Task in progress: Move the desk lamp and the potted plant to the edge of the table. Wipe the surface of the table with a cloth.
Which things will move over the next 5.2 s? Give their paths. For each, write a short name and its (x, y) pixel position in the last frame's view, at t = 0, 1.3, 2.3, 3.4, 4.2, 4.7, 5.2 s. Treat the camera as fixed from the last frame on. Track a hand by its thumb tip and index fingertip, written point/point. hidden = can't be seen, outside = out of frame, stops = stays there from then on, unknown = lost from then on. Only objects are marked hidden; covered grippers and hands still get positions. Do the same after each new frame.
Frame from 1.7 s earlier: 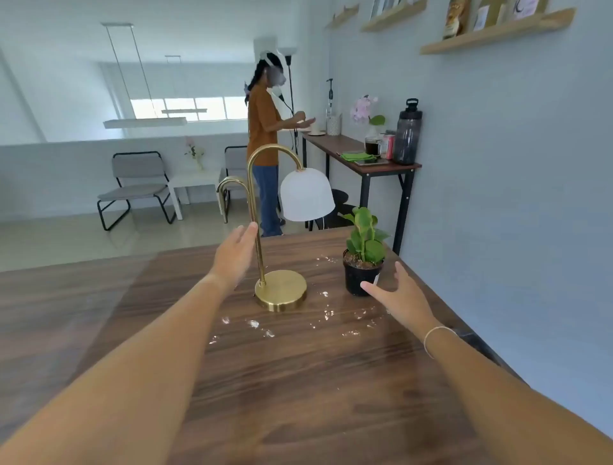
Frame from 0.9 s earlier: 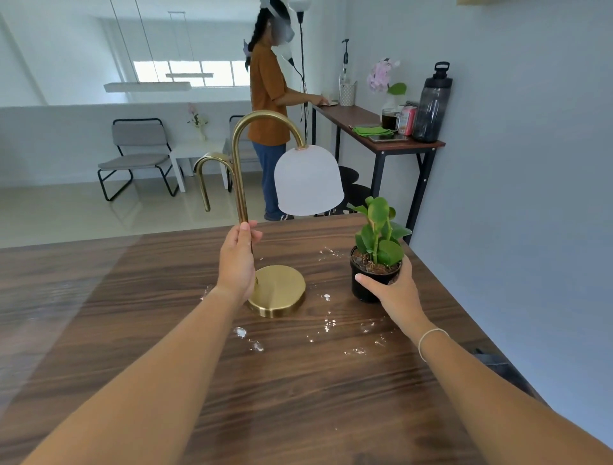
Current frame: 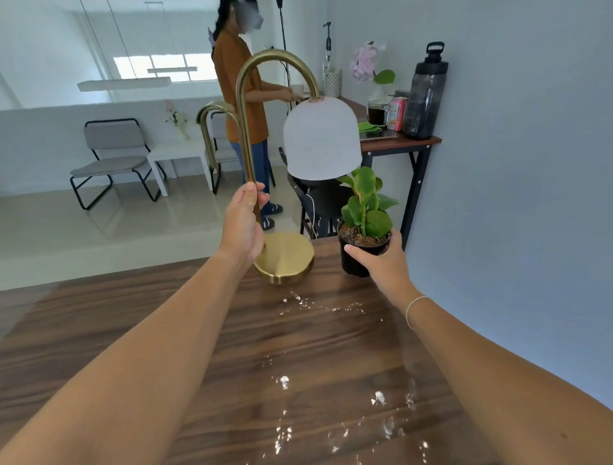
brass desk lamp with white shade: (250, 175) (274, 191) stops
dark gray cloth: outside outside outside (201, 289) (180, 386) (210, 458) outside
left hand: (253, 187)/(267, 189) (266, 227)/(274, 229) (183, 418)/(194, 367) (53, 385)/(68, 352) (24, 408)/(45, 372) outside/(11, 438) (93, 441)/(120, 392)
right hand: (345, 247)/(374, 222) (365, 267)/(405, 238) outside (164, 290)/(169, 280) (139, 400)/(128, 383) outside/(157, 434) outside/(263, 453)

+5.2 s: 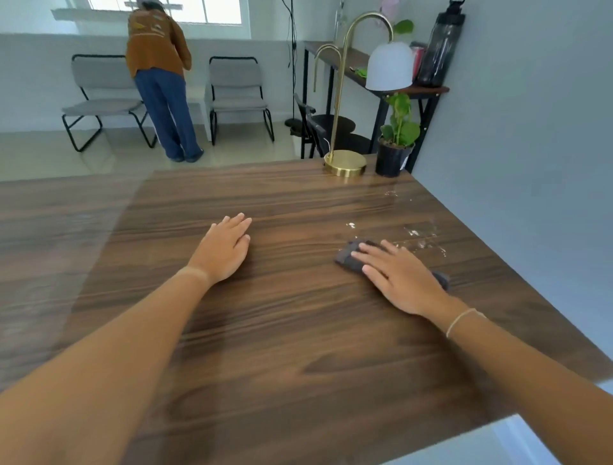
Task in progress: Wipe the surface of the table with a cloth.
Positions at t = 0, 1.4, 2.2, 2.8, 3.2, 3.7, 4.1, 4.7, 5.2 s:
dark gray cloth: (391, 268) (387, 199) (295, 320) (329, 351) (465, 302) (534, 318) (421, 350) (281, 379) (374, 341)
left hand: (246, 235)/(250, 218) (302, 204)/(303, 191) (213, 266)/(213, 246) (211, 295)/(208, 269) (228, 315)/(220, 288) (276, 344)/(262, 312) (229, 361)/(220, 324) (171, 373)/(173, 331) (252, 292)/(247, 262)
right hand: (363, 263)/(351, 247) (367, 185)/(359, 179) (266, 346)/(245, 329) (302, 379)/(277, 350) (439, 293)/(425, 274) (520, 309)/(499, 289) (397, 352)/(380, 324) (231, 395)/(232, 356) (391, 274)/(370, 283)

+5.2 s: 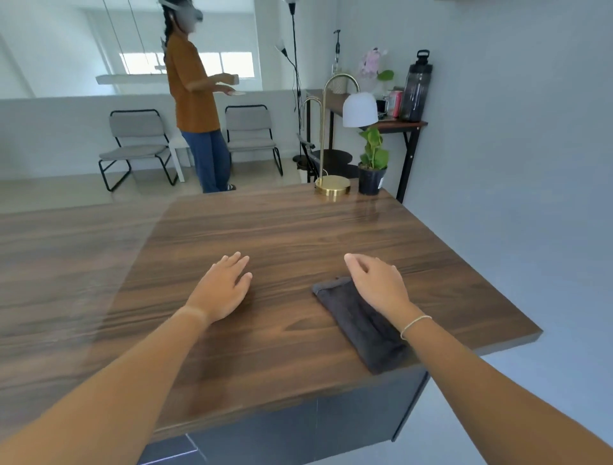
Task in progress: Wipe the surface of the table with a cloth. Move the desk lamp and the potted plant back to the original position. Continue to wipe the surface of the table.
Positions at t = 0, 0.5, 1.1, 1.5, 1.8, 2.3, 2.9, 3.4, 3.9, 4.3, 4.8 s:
brass desk lamp with white shade: (323, 137) (323, 137) (321, 132) (314, 133) (278, 139) (255, 156) (264, 159) stops
green plant in black pot: (373, 165) (373, 165) (373, 165) (369, 169) (358, 179) (350, 189) stops
dark gray cloth: (364, 322) (364, 322) (364, 322) (364, 322) (364, 322) (364, 322) (364, 322) (364, 322) (357, 330) (353, 330) (218, 339)
left hand: (249, 273)/(247, 254) (313, 203)/(300, 189) (325, 160)/(324, 160) (314, 162)/(319, 165) (282, 171)/(289, 173) (259, 191)/(269, 191) (277, 197)/(260, 189) (323, 245)/(308, 233) (366, 291)/(340, 275) (362, 293)/(335, 273) (237, 305)/(219, 285)
right hand: (349, 255)/(337, 266) (381, 182)/(388, 178) (359, 178)/(379, 171) (355, 183)/(373, 175) (347, 195)/(363, 182) (340, 209)/(356, 193) (351, 214)/(366, 198) (384, 250)/(392, 229) (407, 280)/(408, 262) stops

